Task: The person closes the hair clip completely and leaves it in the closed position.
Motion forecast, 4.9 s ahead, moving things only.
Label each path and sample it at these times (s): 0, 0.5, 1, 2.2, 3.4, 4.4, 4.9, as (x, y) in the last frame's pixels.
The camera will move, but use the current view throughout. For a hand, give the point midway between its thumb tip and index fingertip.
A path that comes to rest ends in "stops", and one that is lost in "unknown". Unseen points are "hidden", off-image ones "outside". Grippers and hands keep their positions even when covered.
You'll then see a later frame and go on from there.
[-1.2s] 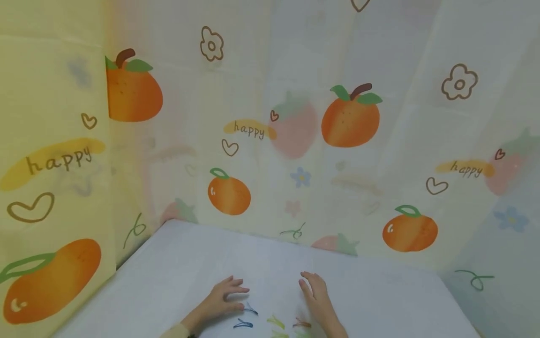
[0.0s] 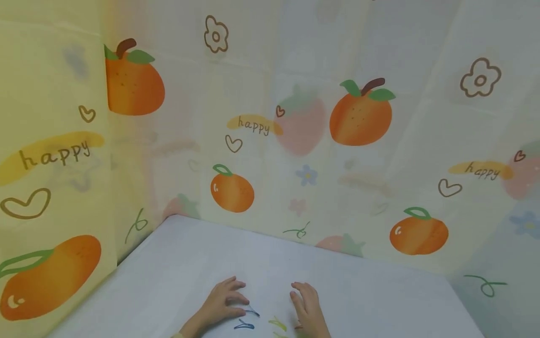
right hand: (288, 287) (270, 296) (253, 307) stops

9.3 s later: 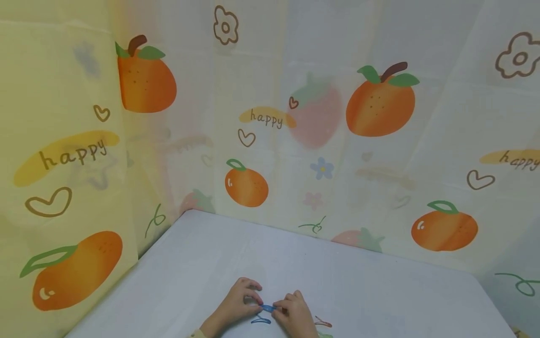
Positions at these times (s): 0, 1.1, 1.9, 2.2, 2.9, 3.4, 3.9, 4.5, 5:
right hand: (268, 305) (295, 315) stops

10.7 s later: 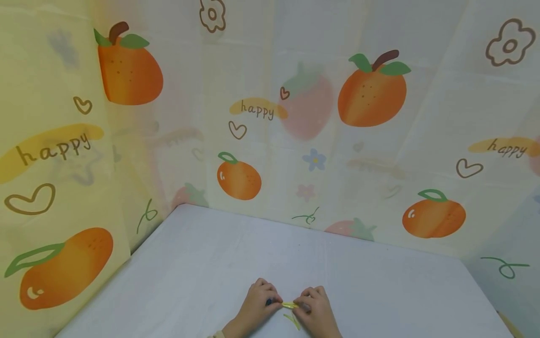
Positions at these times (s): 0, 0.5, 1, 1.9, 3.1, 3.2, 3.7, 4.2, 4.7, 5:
right hand: (288, 304) (288, 304) (295, 300) (316, 309) stops

